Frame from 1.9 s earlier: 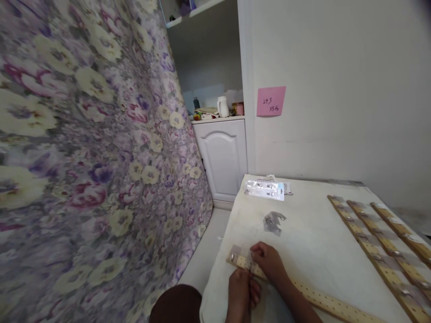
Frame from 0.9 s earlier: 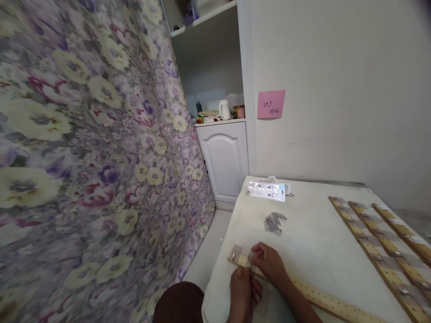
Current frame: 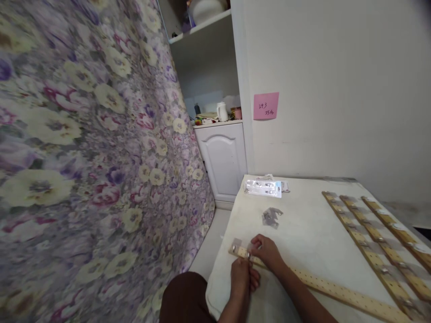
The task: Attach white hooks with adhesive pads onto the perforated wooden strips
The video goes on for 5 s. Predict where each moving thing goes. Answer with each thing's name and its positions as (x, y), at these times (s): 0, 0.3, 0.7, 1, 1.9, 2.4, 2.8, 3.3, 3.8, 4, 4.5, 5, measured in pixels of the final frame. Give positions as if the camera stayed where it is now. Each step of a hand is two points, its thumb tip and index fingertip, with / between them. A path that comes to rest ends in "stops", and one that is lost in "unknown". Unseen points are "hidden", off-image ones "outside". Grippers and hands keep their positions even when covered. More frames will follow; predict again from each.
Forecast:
perforated wooden strip: (310, 280) (310, 280) (303, 274) (291, 269) (287, 266) stops
clear adhesive hook: (250, 252) (253, 232) stops
clear adhesive hook: hidden hidden hidden hidden (272, 219) (281, 233) (287, 241) (284, 249) (275, 256) (271, 254) stops
right hand: (252, 250)/(253, 245) (258, 243)/(257, 244) (292, 280)/(287, 270) (287, 273)/(286, 268) (278, 222)/(276, 222) (288, 239)/(290, 240) (294, 244)/(296, 249) (294, 256)/(292, 256) (285, 261)/(281, 260) (286, 257)/(284, 257) (275, 251)/(278, 255) (274, 249)/(275, 253)

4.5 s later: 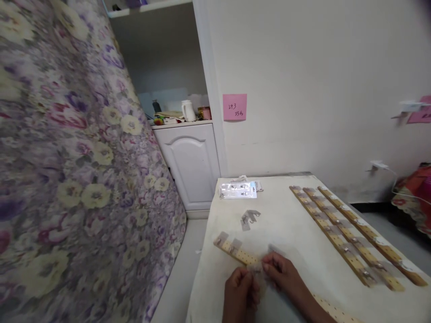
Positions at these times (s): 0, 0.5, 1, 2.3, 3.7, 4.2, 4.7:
clear adhesive hook: (257, 269) (253, 272) (243, 253) (242, 245) (245, 246) stops
left hand: (254, 270)/(252, 283) (257, 272)/(257, 281) (252, 264)/(250, 278) (246, 262)/(249, 269) stops
right hand: (262, 264)/(265, 268) (261, 262)/(262, 266) (253, 249)/(248, 247) (255, 250)/(250, 248) (254, 254)/(250, 248) stops

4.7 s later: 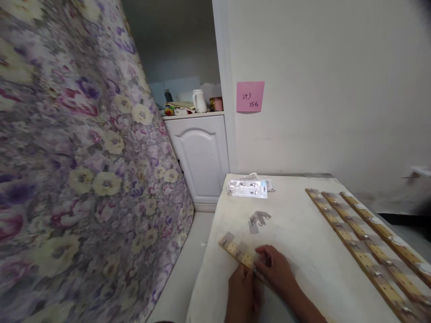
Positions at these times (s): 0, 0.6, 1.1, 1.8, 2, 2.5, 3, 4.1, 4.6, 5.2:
perforated wooden strip: (267, 281) (267, 281) (284, 288) (281, 289) (282, 292) (274, 285) stops
clear adhesive hook: (255, 263) (256, 262) (249, 254) stops
clear adhesive hook: hidden hidden (286, 262) (286, 262) (286, 262) (285, 263) (277, 290) (273, 288) (265, 269) (263, 267)
left hand: (250, 271)/(254, 277) (255, 266)/(256, 278) (251, 275)/(251, 287) (254, 285)/(255, 293) (256, 288)/(256, 295) (267, 286)/(263, 294) (268, 287)/(265, 300) (271, 285)/(266, 295) (259, 276)/(259, 288) (260, 270)/(262, 282)
right hand: (260, 263)/(257, 253) (261, 264)/(256, 250) (292, 294)/(288, 282) (286, 297)/(283, 286) (286, 298)/(284, 286) (298, 270)/(297, 273) (293, 298)/(283, 301) (283, 278)/(278, 272) (272, 266)/(269, 264) (271, 265)/(268, 262)

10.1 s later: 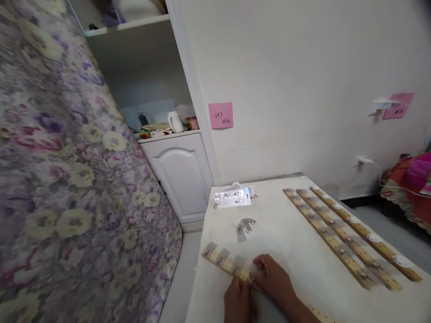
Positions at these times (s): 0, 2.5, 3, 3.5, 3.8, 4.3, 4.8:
clear adhesive hook: hidden (267, 293) (272, 298) (282, 308) (288, 310) (276, 291) (275, 290)
left hand: (246, 279)/(248, 291) (258, 290)/(263, 306) (270, 305)/(268, 320) (277, 313)/(275, 322) (283, 316)/outside (274, 299)/(273, 314) (270, 294)/(274, 307)
right hand: (257, 275)/(256, 267) (269, 280)/(272, 286) (276, 290)/(276, 291) (285, 291)/(290, 299) (290, 296)/(295, 302) (281, 280)/(285, 289) (278, 277)/(279, 285)

